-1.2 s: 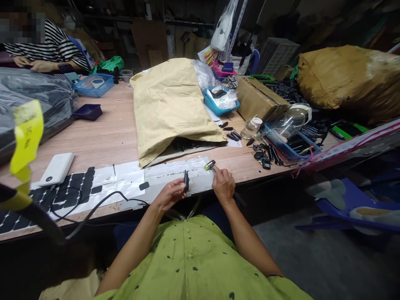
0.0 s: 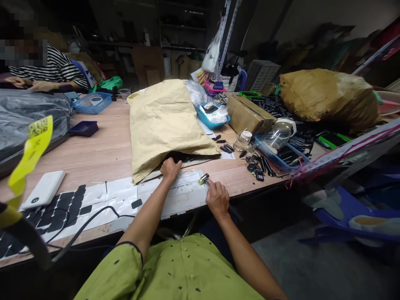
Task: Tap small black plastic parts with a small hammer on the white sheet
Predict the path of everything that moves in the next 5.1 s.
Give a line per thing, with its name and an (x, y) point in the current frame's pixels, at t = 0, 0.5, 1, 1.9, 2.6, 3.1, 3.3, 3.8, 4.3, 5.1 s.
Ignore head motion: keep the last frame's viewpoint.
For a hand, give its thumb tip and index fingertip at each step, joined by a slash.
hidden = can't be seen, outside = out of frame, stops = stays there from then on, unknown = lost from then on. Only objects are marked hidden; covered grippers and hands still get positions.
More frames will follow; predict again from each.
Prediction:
small hammer with yellow-green head: (206, 182) (205, 182) (212, 182) (200, 188) (210, 179) stops
small black plastic part: hidden (180, 176) (188, 188) (189, 188) (191, 188) (192, 188) (192, 193) hidden hidden hidden
small black plastic part: hidden hidden hidden hidden hidden hidden hidden hidden (176, 168) (183, 179)
left hand: (179, 161)/(175, 163) (180, 181)/(180, 178) (187, 191)/(187, 187) (188, 191)/(190, 188) (188, 191)/(190, 188) (187, 188)/(189, 188) (185, 192)/(187, 197) (180, 225)/(185, 223) (180, 165)/(178, 169) (180, 183)/(180, 184)
right hand: (211, 188)/(207, 181) (210, 188)/(206, 180) (215, 187)/(210, 179) (204, 193)/(196, 187) (214, 184)/(208, 178) (218, 182)/(215, 176) stops

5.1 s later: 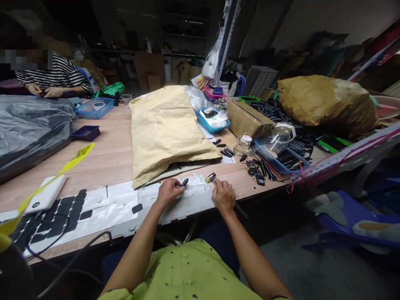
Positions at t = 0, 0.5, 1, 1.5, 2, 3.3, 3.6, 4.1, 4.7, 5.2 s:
small hammer with yellow-green head: (213, 181) (214, 180) (203, 189) (199, 192) (200, 186) (210, 180) (209, 181) (209, 181) (209, 179) (205, 187)
small black plastic part: (184, 183) (188, 190) (187, 192) (187, 192) (189, 191) hidden hidden hidden hidden hidden
small black plastic part: hidden hidden hidden hidden hidden hidden hidden (181, 176) (187, 192) (187, 192)
left hand: (181, 188)/(180, 188) (186, 192)/(186, 191) (185, 195)/(185, 193) (186, 194)/(186, 193) (187, 195)/(187, 193) (185, 186)/(184, 185) (181, 165)/(178, 169) (181, 179)/(181, 178) (186, 195)/(186, 192) (186, 195)/(187, 191)
right hand: (217, 187)/(214, 180) (218, 186)/(214, 180) (206, 194)/(199, 188) (202, 197)/(195, 191) (204, 191)/(197, 185) (214, 186)/(210, 179) (213, 187)/(209, 180) (213, 187)/(209, 180) (213, 186)/(209, 179) (209, 191)/(203, 185)

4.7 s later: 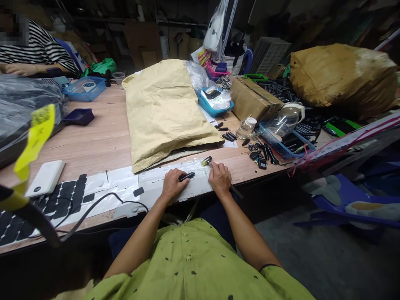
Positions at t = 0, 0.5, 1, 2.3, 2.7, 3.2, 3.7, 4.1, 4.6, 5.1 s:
small hammer with yellow-green head: (209, 164) (205, 171) (200, 177) (216, 163) (216, 163) (216, 164) (213, 164) (212, 164) (213, 164) (203, 173)
small black plastic part: hidden hidden hidden hidden hidden hidden hidden (184, 161) (187, 177) (189, 176)
left hand: (186, 179)/(186, 176) (186, 179)/(187, 176) (187, 179)/(188, 176) (184, 172)/(184, 181) (187, 210)/(187, 208) (184, 177)/(185, 177) (175, 153)/(177, 148) (182, 163)/(183, 162) (185, 180)/(186, 177) (188, 178)/(188, 175)
right hand: (213, 170)/(209, 163) (208, 175)/(203, 170) (204, 181)/(196, 176) (219, 169)/(216, 164) (219, 169)/(215, 163) (218, 170)/(216, 164) (216, 171)/(214, 164) (216, 170)/(213, 164) (216, 169)/(214, 163) (206, 178)/(200, 172)

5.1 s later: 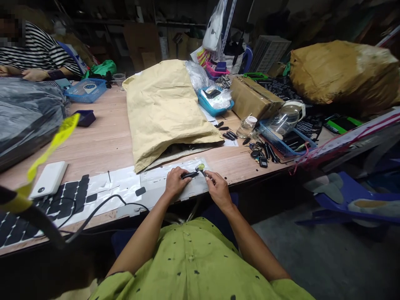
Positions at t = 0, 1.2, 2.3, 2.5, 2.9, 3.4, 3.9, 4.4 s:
small hammer with yellow-green head: (204, 172) (217, 164) (217, 163) (217, 163) (215, 164) (214, 164) (215, 163) (203, 171)
small black plastic part: hidden hidden hidden hidden hidden (179, 162) (189, 175) (190, 175)
left hand: (189, 177)/(189, 174) (189, 173)/(191, 174) (188, 214)/(190, 209) (182, 177)/(183, 174) (173, 149)/(170, 152) (178, 165)/(177, 165) (186, 177)/(186, 175) (187, 178)/(188, 175)
right hand: (208, 177)/(202, 172) (222, 169)/(217, 163) (219, 169)/(216, 163) (219, 169)/(217, 164) (218, 170)/(215, 164) (217, 170)/(215, 163) (218, 169)/(215, 163) (207, 176)/(200, 171)

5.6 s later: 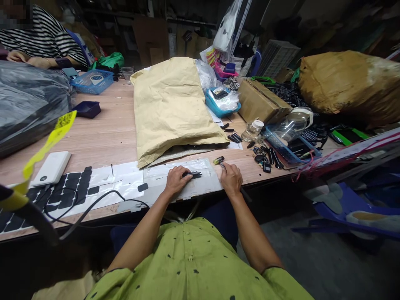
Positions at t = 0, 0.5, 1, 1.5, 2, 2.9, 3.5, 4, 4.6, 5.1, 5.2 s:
small hammer with yellow-green head: (221, 164) (221, 163) (220, 163) (218, 164) (219, 163) (219, 164) (204, 177) (200, 177) (223, 163) stops
left hand: (189, 175)/(190, 174) (188, 194)/(189, 192) (185, 194)/(186, 191) (170, 150)/(167, 151) (189, 175)/(189, 172) (191, 177)/(192, 175) (193, 177)/(194, 174) (193, 177)/(195, 175) (193, 174)/(194, 174) (185, 208)/(188, 204) (183, 208)/(187, 206)
right hand: (225, 169)/(221, 163) (222, 169)/(220, 163) (223, 169)/(220, 163) (221, 170)/(219, 164) (221, 170)/(219, 163) (222, 170)/(217, 163) (208, 182)/(202, 176) (205, 182)/(197, 176) (226, 169)/(223, 163) stops

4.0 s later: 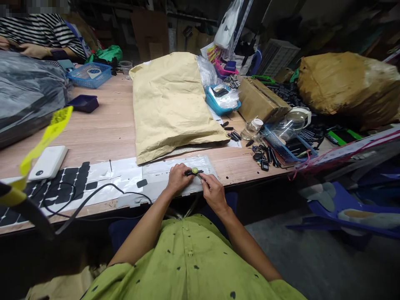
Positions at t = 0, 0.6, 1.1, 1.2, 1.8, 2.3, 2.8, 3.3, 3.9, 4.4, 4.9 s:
small hammer with yellow-green head: (198, 174) (222, 161) (221, 162) (221, 162) (220, 162) (218, 163) (218, 162) (219, 162) (208, 168) (198, 173) (196, 172)
left hand: (191, 175)/(193, 173) (191, 172)/(192, 172) (183, 204)/(186, 201) (181, 205)/(185, 203) (181, 157)/(182, 160) (173, 144)/(171, 144) (176, 150)/(174, 150) (186, 176)/(187, 173) stops
right hand: (203, 180)/(196, 173) (224, 167)/(221, 161) (223, 167)/(221, 161) (223, 168)/(221, 161) (222, 168)/(220, 161) (221, 168)/(219, 163) (220, 169)/(218, 162) (221, 168)/(218, 161) (211, 173)/(205, 167) (203, 179)/(195, 173) (200, 178)/(193, 172)

